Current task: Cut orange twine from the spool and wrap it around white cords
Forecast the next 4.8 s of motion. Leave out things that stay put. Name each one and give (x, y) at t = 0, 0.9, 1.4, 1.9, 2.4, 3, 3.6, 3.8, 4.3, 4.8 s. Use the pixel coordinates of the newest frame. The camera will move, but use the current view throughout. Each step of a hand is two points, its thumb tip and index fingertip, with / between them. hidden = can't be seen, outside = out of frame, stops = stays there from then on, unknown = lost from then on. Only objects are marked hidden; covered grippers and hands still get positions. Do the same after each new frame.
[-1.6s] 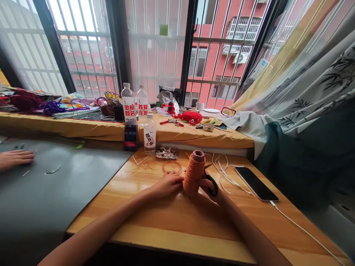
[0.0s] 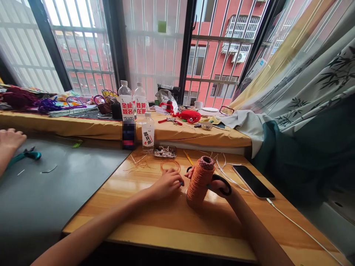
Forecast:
orange twine spool: (200, 182) (201, 175) (201, 172) (201, 171) (205, 167) stops
black-handled scissors: (220, 183) (219, 180) (218, 178) (223, 167) (191, 193) (185, 181) stops
left hand: (181, 183)/(184, 186) (176, 178)/(181, 182) (166, 164)/(168, 170) (160, 157)/(164, 158) (156, 155)/(162, 152) (156, 157)/(161, 154) (156, 157)/(161, 155) (157, 153)/(162, 150) (164, 161)/(165, 161) (163, 160)/(167, 155)

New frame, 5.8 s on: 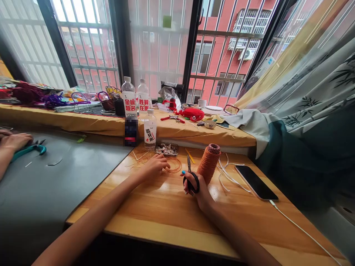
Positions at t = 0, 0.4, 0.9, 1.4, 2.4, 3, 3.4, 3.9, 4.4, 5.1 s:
orange twine spool: (209, 164) (209, 164) (206, 167) (191, 176) (194, 178) (193, 166) (193, 183) (179, 185) (178, 191) (171, 180)
black-handled scissors: (191, 178) (191, 178) (226, 173) (210, 183) (214, 182) (218, 168) (220, 159) (209, 170) (205, 170) (191, 179)
left hand: (163, 168)/(169, 170) (166, 171)/(169, 174) (165, 163)/(168, 166) (183, 177)/(189, 175) (184, 177)/(188, 183) (182, 185)/(184, 167) (178, 183)/(182, 174) (177, 157)/(178, 165) (179, 142)/(183, 146) (174, 118)/(180, 122)
right hand: (185, 172)/(182, 177) (185, 172)/(182, 176) (211, 163)/(227, 154) (195, 175)/(195, 171) (199, 179)/(196, 179) unknown

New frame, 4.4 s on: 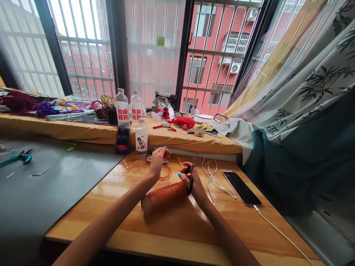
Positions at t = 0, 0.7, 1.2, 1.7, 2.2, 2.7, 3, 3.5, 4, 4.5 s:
orange twine spool: (165, 198) (158, 187) (163, 193) (161, 195) (161, 195) (160, 195) (159, 194) (160, 195) stops
black-handled scissors: (190, 176) (177, 185) (179, 181) (186, 187) (186, 197) (187, 196) (183, 194) (185, 194) (185, 194) (190, 194)
left hand: (166, 149)/(170, 154) (162, 127)/(167, 130) (163, 136)/(167, 135) (164, 139)/(165, 132) (175, 151)/(176, 133) (175, 150)/(174, 132) stops
right hand: (179, 175)/(182, 165) (168, 191)/(172, 177) (171, 184)/(172, 179) (178, 192)/(179, 188) (180, 205)/(185, 205) (180, 204)/(190, 205) (177, 201)/(185, 203) (177, 202)/(187, 203) (178, 201)/(188, 203) (182, 201)/(190, 204)

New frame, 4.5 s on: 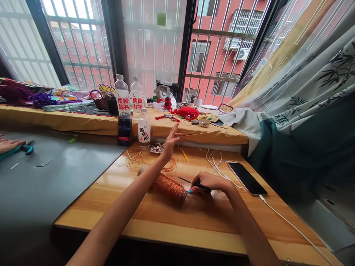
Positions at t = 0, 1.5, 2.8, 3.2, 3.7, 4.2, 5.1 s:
orange twine spool: (166, 187) (165, 186) (167, 180) (166, 179) (165, 181) (165, 181) (167, 126)
black-handled scissors: (196, 185) (191, 180) (192, 168) (184, 167) (202, 160) (201, 160) (194, 158)
cut length of orange twine: hidden hidden hidden hidden (162, 130) (170, 149) hidden
left hand: (179, 139)/(178, 122) (175, 142)/(175, 126) (169, 137)/(167, 123) (160, 135)/(159, 124) (166, 140)/(170, 130) (172, 151)/(175, 152) (170, 130)/(165, 118)
right hand: (189, 192)/(196, 195) (186, 186)/(190, 190) (188, 177)/(186, 176) (174, 175)/(183, 174) (192, 155)/(193, 160) (196, 156)/(195, 161) (197, 160)/(199, 151)

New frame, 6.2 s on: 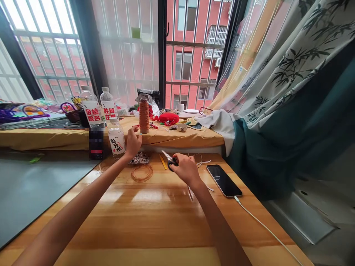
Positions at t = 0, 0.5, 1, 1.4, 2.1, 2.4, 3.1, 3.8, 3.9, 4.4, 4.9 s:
black-handled scissors: (171, 160) (172, 173) (166, 172) stops
cut length of orange twine: hidden hidden (156, 143) (119, 171) (90, 210) stops
white cord: (190, 191) (190, 186) (190, 183) (190, 178) (141, 156) (146, 161) (146, 164) (134, 150) (125, 158) (129, 163) (126, 170)
left hand: (140, 135)/(139, 128) (145, 154)/(142, 152) (145, 146)/(148, 144) (122, 167)/(124, 167) (162, 177)/(168, 182) unknown
right hand: (172, 164)/(173, 160) (176, 171)/(176, 171) (191, 164)/(194, 164) (197, 163)/(196, 165) (162, 166)/(161, 165) (161, 169)/(159, 166) (160, 171)/(159, 170) (157, 171)/(153, 166) (155, 172)/(150, 166) (156, 180)/(152, 172) (157, 183)/(154, 177)

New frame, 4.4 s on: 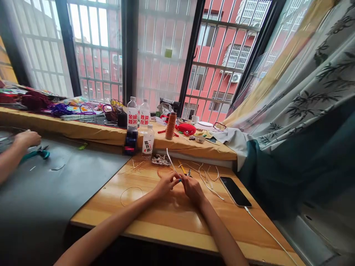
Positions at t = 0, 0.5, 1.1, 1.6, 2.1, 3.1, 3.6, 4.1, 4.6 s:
white cord: (172, 165) (171, 167) (174, 166) (179, 172) (179, 179) (180, 181) (181, 184) (177, 186) (179, 184)
left hand: (179, 179)/(179, 180) (177, 179)/(177, 180) (166, 174)/(171, 168) (168, 180)/(177, 174) (171, 181)/(178, 178) (172, 178)/(176, 177) (173, 181)/(175, 176) (174, 182)/(174, 183) (176, 182)/(177, 173)
right hand: (182, 181)/(178, 175) (181, 184)/(179, 178) (180, 184)/(179, 183) (182, 184)/(181, 184) (192, 182)/(190, 181) (190, 183)/(187, 181) (192, 182)/(189, 180) (180, 189)/(181, 183) (181, 181)/(179, 181)

